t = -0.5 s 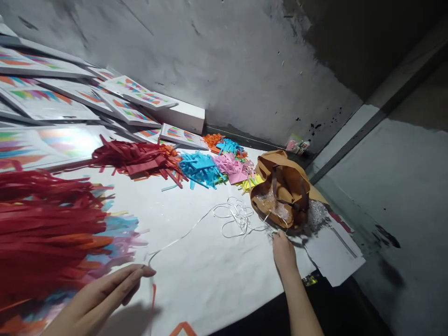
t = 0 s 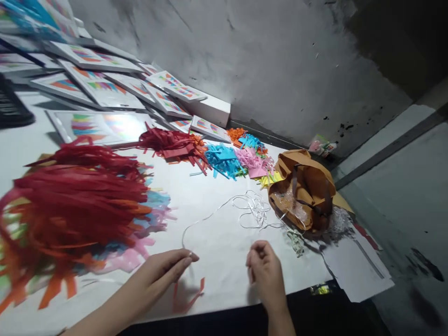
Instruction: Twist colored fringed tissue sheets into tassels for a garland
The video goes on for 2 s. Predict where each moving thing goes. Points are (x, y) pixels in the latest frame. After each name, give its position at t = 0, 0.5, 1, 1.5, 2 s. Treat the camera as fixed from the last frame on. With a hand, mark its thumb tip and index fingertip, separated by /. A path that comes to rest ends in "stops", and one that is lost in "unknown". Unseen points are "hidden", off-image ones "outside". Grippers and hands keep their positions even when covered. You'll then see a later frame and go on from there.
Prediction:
thin white ribbon: (227, 201) (221, 204) (217, 207) (215, 209) (222, 203)
metal threading needle: hidden (196, 270) (183, 278) (181, 279) (204, 261)
left hand: (193, 259)/(198, 260) (185, 268)/(198, 264) (185, 286)/(197, 292) (176, 308)/(179, 327) (180, 288)/(180, 307)
right hand: (253, 247)/(250, 252) (203, 281)/(196, 285) (189, 292)/(182, 298) (186, 292)/(186, 278) (200, 274)/(197, 279)

